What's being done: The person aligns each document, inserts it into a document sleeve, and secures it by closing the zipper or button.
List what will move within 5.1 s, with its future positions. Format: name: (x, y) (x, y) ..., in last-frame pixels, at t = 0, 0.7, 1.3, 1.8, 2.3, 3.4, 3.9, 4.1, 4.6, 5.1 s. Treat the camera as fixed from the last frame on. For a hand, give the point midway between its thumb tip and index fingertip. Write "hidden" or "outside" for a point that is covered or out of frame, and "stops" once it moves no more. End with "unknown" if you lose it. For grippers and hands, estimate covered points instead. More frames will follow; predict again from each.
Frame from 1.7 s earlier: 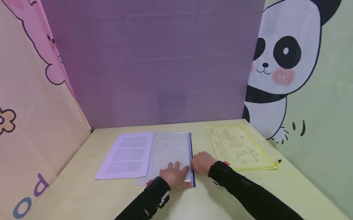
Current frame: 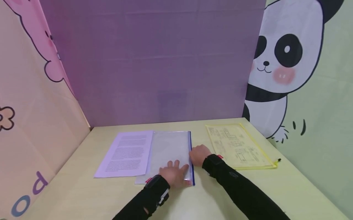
clear document sleeve with blue zipper: (169, 155) (178, 158) stops
right hand: (196, 158) (198, 172) (195, 180) (193, 181) (196, 181) (201, 176) (203, 175) (203, 175) (206, 172) (208, 171)

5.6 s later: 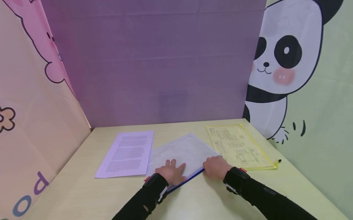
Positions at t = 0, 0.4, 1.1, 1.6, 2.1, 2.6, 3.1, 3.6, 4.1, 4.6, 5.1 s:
right hand: (209, 171) (212, 170) (214, 166) (215, 166) (216, 165) (218, 164) (221, 161) (223, 160) (223, 160) (223, 159) (202, 161)

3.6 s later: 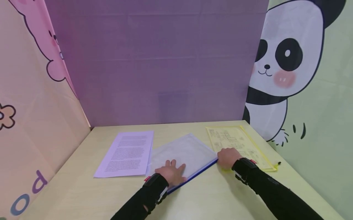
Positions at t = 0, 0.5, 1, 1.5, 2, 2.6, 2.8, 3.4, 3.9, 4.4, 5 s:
clear document sleeve with blue zipper: (180, 158) (180, 159) (179, 159) (179, 159) (179, 159) (182, 164) (184, 164) (181, 155) (180, 153) stops
left hand: (187, 172) (187, 172) (187, 172) (187, 172) (184, 172) (183, 177) (180, 176) (181, 172) (180, 168) (168, 161) (125, 149)
right hand: (223, 162) (223, 162) (223, 160) (202, 163) (190, 174) (196, 173) (197, 169) (195, 163) (191, 168) (189, 166) (189, 165)

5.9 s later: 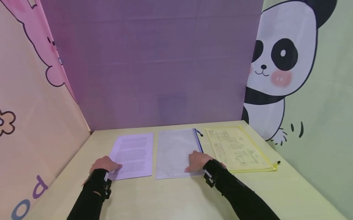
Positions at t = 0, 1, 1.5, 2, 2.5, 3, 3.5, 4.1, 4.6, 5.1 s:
printed white paper document: (130, 156) (132, 156) (132, 155) (132, 150) (136, 129) (157, 128) (173, 128) (176, 130) (181, 129) (199, 130)
left hand: (115, 165) (117, 165) (115, 162) (112, 147) (118, 132) (138, 134) (156, 137) (167, 140) (172, 140) (175, 154)
right hand: (189, 166) (189, 166) (189, 166) (189, 166) (189, 164) (186, 139) (186, 134) (189, 136) (191, 140) (209, 139)

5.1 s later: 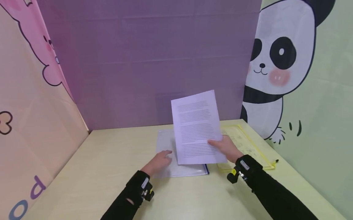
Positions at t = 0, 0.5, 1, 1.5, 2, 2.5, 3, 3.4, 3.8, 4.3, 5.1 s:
clear document sleeve with blue zipper: (176, 153) (174, 153) (162, 155) (153, 157) (152, 158) (153, 158) (153, 157) (153, 156) (151, 157) stops
printed white paper document: (197, 129) (204, 130) (212, 131) (213, 133) (209, 133) (211, 133) (211, 134) (212, 131) (207, 128) (203, 131) (195, 139)
left hand: (174, 154) (181, 165) (166, 168) (159, 168) (174, 170) (175, 168) (176, 166) (174, 168) (172, 162) (172, 167) (171, 167)
right hand: (208, 138) (215, 139) (221, 140) (223, 142) (219, 142) (221, 142) (221, 143) (221, 141) (216, 138) (211, 140) (203, 148)

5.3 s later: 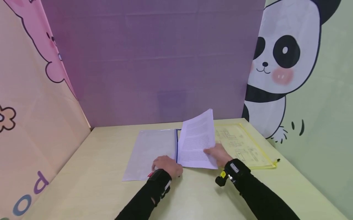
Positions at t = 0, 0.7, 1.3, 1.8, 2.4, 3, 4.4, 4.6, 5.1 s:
printed white paper document: (197, 142) (196, 149) (192, 150) (190, 150) (191, 152) (188, 151) (181, 152) (178, 151) (176, 152)
right hand: (205, 150) (205, 155) (203, 155) (203, 155) (210, 159) (208, 158) (200, 159) (198, 159) (196, 160)

